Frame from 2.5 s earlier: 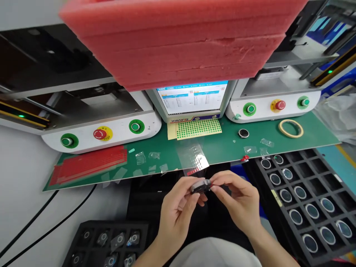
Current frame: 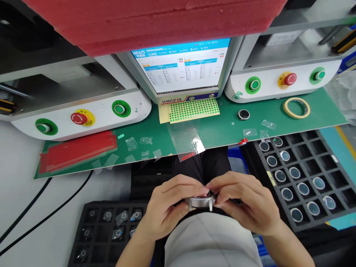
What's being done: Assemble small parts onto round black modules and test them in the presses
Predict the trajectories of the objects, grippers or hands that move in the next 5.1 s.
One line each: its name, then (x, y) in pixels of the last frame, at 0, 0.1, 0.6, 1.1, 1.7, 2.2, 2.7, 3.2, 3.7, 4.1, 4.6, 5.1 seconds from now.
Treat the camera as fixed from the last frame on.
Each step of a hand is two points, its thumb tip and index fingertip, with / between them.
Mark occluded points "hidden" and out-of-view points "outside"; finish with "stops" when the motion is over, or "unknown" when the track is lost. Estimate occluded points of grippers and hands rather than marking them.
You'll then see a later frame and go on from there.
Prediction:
round black module: (201, 200) (201, 201) (201, 208) (171, 169) (188, 157) (194, 137) (185, 134) (183, 132) stops
round black module: (244, 114) (244, 114) (244, 114) (244, 114) (244, 114) (245, 113) (226, 120) (199, 173) (201, 195) (206, 207) (207, 212) (210, 225)
small red sticker: hidden hidden hidden (210, 224) hidden hidden (184, 159) (160, 221) (156, 255) (151, 263) outside outside
left hand: (194, 207)/(208, 192) (193, 207)/(208, 191) (190, 211)/(204, 195) (169, 174)/(174, 162) (184, 164)/(189, 151) (192, 135)/(194, 132) (197, 134)/(200, 138) (205, 173)/(206, 165) (207, 195)/(208, 187) (211, 211)/(215, 200) (213, 218)/(217, 203) (209, 220)/(218, 211)
right hand: (216, 202)/(215, 206) (219, 201)/(216, 205) (218, 205)/(214, 207) (207, 222)/(207, 227) (175, 221)/(189, 212) (240, 118)/(246, 112) (227, 124)/(232, 114) (211, 183)/(211, 168) (218, 195)/(218, 202) (219, 206)/(222, 211) (220, 213)/(226, 213) (228, 223)/(233, 223)

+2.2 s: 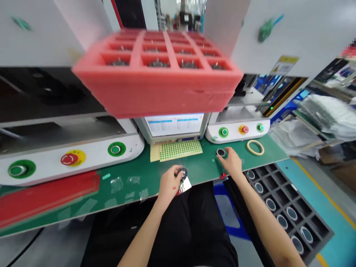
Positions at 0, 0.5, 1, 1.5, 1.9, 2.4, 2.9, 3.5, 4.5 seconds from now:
round black module: (182, 174) (175, 172) (176, 171) (176, 171) (176, 171) (176, 171) (176, 171) (176, 171) hidden
round black module: (221, 153) (208, 159) (186, 206) (188, 216) (192, 224) (193, 224) (195, 228) (190, 222) (148, 189)
small red sticker: hidden (173, 197) (155, 256) outside outside outside outside outside hidden
left hand: (181, 172)/(182, 170) (186, 171)/(188, 175) (193, 202)/(194, 196) (195, 221)/(195, 211) (199, 233)/(200, 219) (200, 235)/(201, 219) (197, 236)/(202, 223) (196, 230)/(198, 217) (163, 187)/(162, 180)
right hand: (219, 157)/(222, 152) (209, 162)/(212, 154) (198, 210)/(197, 195) (203, 219)/(202, 218) (204, 228)/(205, 227) (205, 234)/(207, 226) (209, 235)/(211, 230) (209, 223)/(207, 226) (155, 265)/(165, 257)

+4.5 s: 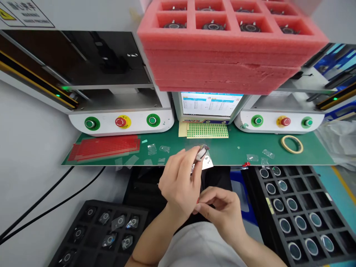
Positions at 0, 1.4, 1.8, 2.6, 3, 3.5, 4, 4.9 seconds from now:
round black module: (201, 154) outside outside outside hidden hidden hidden hidden
left hand: (200, 157)/(202, 151) outside outside outside outside (137, 202)/(149, 193) (146, 243)/(144, 241) outside
right hand: (190, 213)/(198, 210) outside outside outside unknown

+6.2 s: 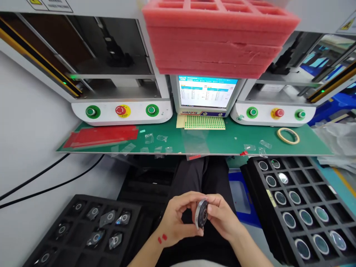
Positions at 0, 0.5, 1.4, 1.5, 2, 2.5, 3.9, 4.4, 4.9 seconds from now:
round black module: (202, 214) (186, 172) (191, 173) (192, 173) (195, 194) (203, 209) (198, 210) (189, 202) (193, 203)
small red sticker: (160, 240) (176, 220) (167, 230) (166, 231) (159, 239) (160, 250) (153, 252) (151, 245) (169, 260)
small red sticker: (165, 237) (179, 214) (198, 207) (200, 206) (212, 202) (208, 216) (199, 213) (187, 197) (196, 204)
left hand: (206, 237)/(207, 200) (191, 176)/(183, 162) (191, 175)/(187, 165) (192, 176)/(188, 165) (201, 208)/(196, 180) (208, 224)/(208, 192) (203, 228)/(201, 189) (186, 200)/(198, 201) (195, 207)/(203, 202)
right hand: (206, 206)/(196, 214) (192, 209)/(191, 210) (183, 213)/(184, 217) (185, 214)/(185, 219) (209, 201)/(211, 207) (205, 214)/(209, 220) (211, 213)/(214, 210) (212, 203)/(214, 204) (198, 205)/(194, 192)

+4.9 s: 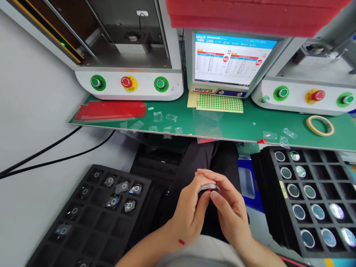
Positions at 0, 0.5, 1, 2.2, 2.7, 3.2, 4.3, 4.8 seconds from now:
round black module: (209, 189) (215, 192) (213, 197) (208, 202) (206, 148) (205, 120) stops
small red sticker: (181, 242) (191, 241) (175, 235) hidden hidden (193, 132) hidden hidden
left hand: (209, 192)/(218, 188) (215, 201)/(223, 183) (214, 192)/(224, 199) (208, 187)/(214, 200) unknown
right hand: (213, 192)/(209, 178) (217, 191)/(209, 184) (212, 207)/(217, 185) (209, 224)/(226, 204) unknown

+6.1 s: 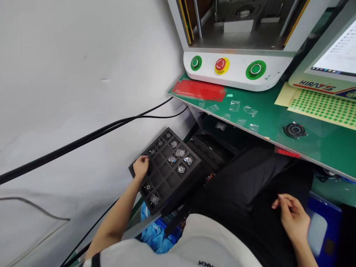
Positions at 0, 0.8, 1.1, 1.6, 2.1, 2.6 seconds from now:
round black module: (152, 151) (152, 152) (188, 146) (290, 212) (303, 227) (312, 241)
left hand: (151, 157)/(148, 157) (153, 148)/(149, 148) (189, 147)/(187, 146) (292, 223)/(293, 209) (290, 252)/(314, 216) (304, 255)/(334, 231)
right hand: (278, 195)/(278, 196) (280, 196)/(280, 197) (283, 190)/(281, 193) (298, 218)/(320, 222) (320, 233)/(325, 231) (306, 250)/(310, 256)

